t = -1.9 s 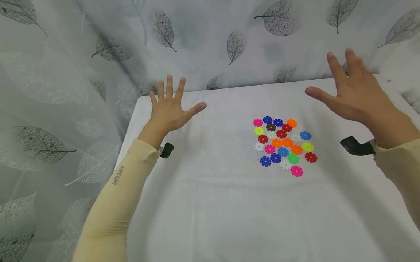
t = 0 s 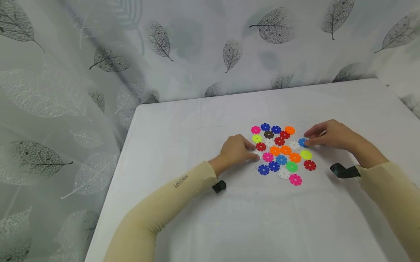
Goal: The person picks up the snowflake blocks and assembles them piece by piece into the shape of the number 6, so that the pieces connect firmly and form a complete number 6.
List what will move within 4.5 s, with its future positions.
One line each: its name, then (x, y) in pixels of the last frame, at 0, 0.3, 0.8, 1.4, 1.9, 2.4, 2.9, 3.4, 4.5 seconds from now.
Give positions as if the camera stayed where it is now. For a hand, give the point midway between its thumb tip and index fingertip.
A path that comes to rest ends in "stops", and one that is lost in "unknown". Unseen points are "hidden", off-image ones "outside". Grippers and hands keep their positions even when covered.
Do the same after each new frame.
white snowflake block: (258, 155) (258, 156) (257, 156) (246, 143) (249, 143) (250, 139) (250, 136) (251, 136) (246, 147)
light blue snowflake block: (303, 143) (304, 142) (303, 143) (280, 141) (263, 137) (259, 133) (258, 132) (257, 131) (251, 143)
left hand: (258, 153) (258, 155) (257, 153) (246, 141) (250, 140) (250, 137) (250, 135) (250, 134) (252, 138)
right hand: (306, 141) (305, 142) (305, 143) (283, 140) (267, 135) (264, 132) (263, 131) (261, 132) (256, 139)

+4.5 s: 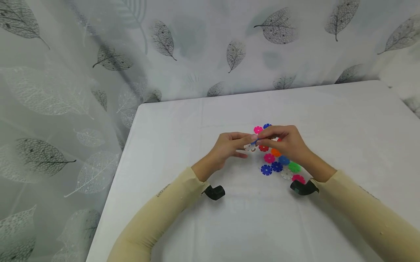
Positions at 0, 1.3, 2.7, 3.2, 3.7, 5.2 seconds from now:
light blue snowflake block: (255, 143) (241, 132) (244, 135) (246, 137) (247, 138) (248, 141)
orange snowflake block: (292, 131) (292, 131) (290, 130) (264, 130) (253, 130) (251, 134)
left hand: (256, 138) (245, 134) (247, 137) (249, 139) (250, 140) (253, 142)
right hand: (260, 140) (306, 99) (292, 129) (268, 128) (259, 128) (255, 134)

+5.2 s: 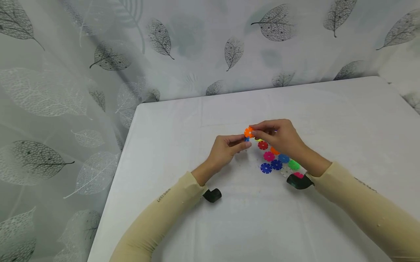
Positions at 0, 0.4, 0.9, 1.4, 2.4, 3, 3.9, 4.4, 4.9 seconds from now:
orange snowflake block: (249, 132) (247, 134) (246, 133) (240, 130) (239, 128) (240, 131) (246, 136) stops
red snowflake block: (281, 140) (281, 140) (281, 140) (281, 140) (281, 140) (281, 140) (257, 129) stops
left hand: (252, 140) (252, 141) (250, 136) (242, 131) (241, 128) (242, 130) (247, 134) stops
right hand: (253, 132) (252, 135) (255, 126) (290, 98) (284, 138) (283, 141) (263, 128) stops

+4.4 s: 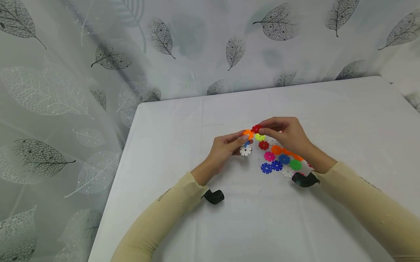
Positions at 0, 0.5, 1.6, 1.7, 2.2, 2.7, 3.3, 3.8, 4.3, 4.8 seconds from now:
white snowflake block: (245, 150) (248, 149) (249, 157) (249, 158) (249, 159) (252, 156) (252, 154) (253, 154) (254, 154) (251, 157)
orange snowflake block: (248, 135) (250, 134) (253, 142) (253, 143) (252, 144) (248, 142) (241, 142) stops
red snowflake block: (257, 129) (257, 128) (256, 136) (256, 136) (255, 137) (250, 132) (243, 132) stops
right hand: (261, 129) (262, 128) (262, 135) (262, 135) (260, 135) (269, 118) (300, 97) (296, 113) (290, 129) (289, 132)

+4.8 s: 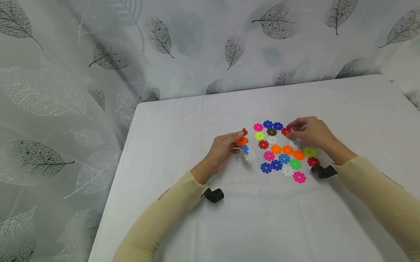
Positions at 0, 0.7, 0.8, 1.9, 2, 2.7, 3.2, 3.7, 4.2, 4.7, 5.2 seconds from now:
white snowflake block: (250, 156) (254, 158) (254, 158) (258, 161) (258, 161) (257, 158) (261, 160) (255, 162) (254, 163) (256, 164) (257, 165)
light blue snowflake block: (245, 149) (250, 150) (250, 150) (254, 155) (254, 155) (253, 154) (255, 155) (250, 156) (248, 156) (251, 157) (252, 158)
orange snowflake block: (243, 142) (247, 143) (246, 143) (252, 148) (252, 148) (250, 148) (250, 149) (245, 148) stops
red snowflake block: (245, 132) (248, 133) (248, 134) hidden hidden hidden (250, 141) (247, 140) stops
red snowflake block: (286, 131) (271, 131) (269, 130) (255, 131) (255, 131) (253, 131) (250, 134) (246, 133) stops
left hand: (246, 134) (249, 135) (249, 136) (255, 139) (255, 139) (255, 137) (252, 133) (247, 132) stops
right hand: (289, 132) (275, 131) (273, 130) (261, 128) (260, 129) (258, 132) (261, 126) (283, 115) (294, 120) (289, 148) (287, 150)

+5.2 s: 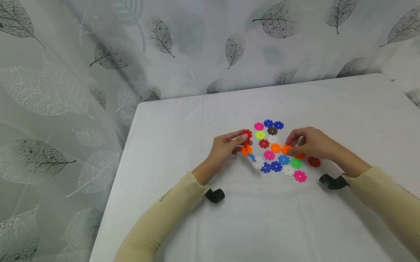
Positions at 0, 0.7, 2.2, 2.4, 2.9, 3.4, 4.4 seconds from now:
white snowflake block: (258, 164) (260, 167) (261, 172) (262, 170) (262, 173) (263, 175) (264, 166)
light blue snowflake block: (253, 157) (255, 162) (256, 164) (257, 164) (257, 166) (258, 169) (257, 161)
orange snowflake block: (247, 150) (250, 154) (252, 156) (252, 155) (252, 157) (253, 161) (249, 156)
red snowflake block: (248, 143) (251, 146) (253, 148) (254, 147) (253, 149) (254, 153) (247, 148)
red snowflake block: (247, 135) (251, 138) (255, 140) (255, 139) (256, 142) (257, 144) (249, 142)
orange snowflake block: (287, 149) (270, 139) (261, 133) (262, 133) (262, 135) (263, 139) (252, 133)
left hand: (248, 134) (252, 137) (255, 142) (255, 141) (256, 141) (258, 144) (255, 136)
right hand: (288, 149) (275, 138) (267, 133) (268, 133) (267, 135) (269, 139) (286, 116)

